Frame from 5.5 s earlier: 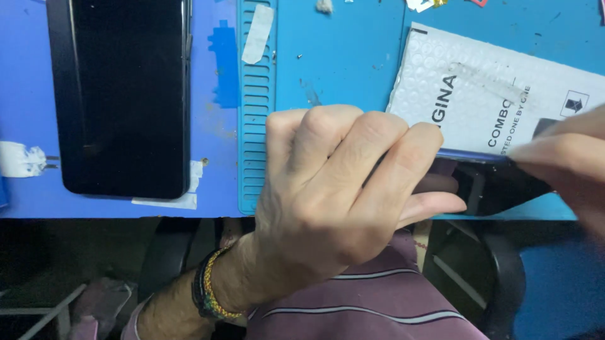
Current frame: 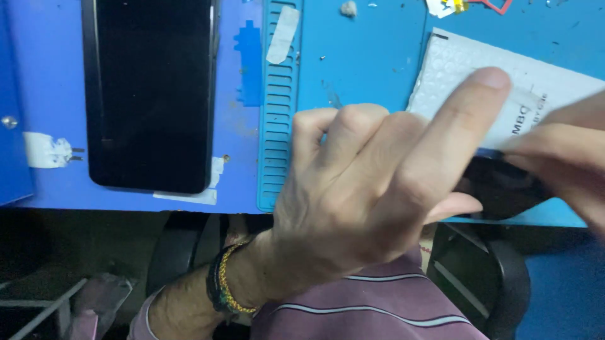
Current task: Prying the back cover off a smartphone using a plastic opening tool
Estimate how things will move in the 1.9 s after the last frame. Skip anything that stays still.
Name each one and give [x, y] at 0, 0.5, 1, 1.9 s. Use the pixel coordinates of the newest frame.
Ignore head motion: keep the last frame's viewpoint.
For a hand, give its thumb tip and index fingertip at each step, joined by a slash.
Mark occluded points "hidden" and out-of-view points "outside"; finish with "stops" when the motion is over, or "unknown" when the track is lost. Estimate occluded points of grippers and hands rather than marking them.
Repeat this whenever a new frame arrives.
left hand: [488, 203]/[476, 98] [493, 195]/[462, 97] [509, 196]/[458, 125] [499, 202]/[448, 119]

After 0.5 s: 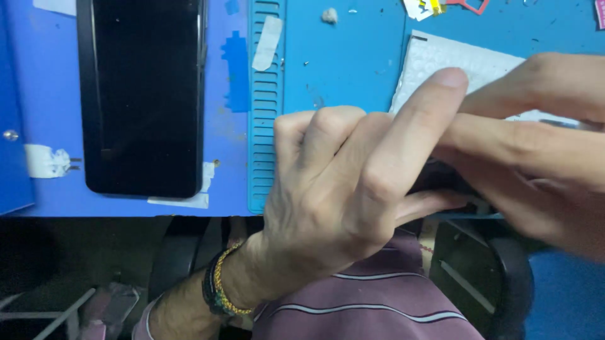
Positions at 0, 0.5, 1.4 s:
blue-edged smartphone: [440, 181] [451, 184] [452, 182]
left hand: [477, 194]/[438, 100] [494, 194]/[437, 127] [484, 200]/[427, 121]

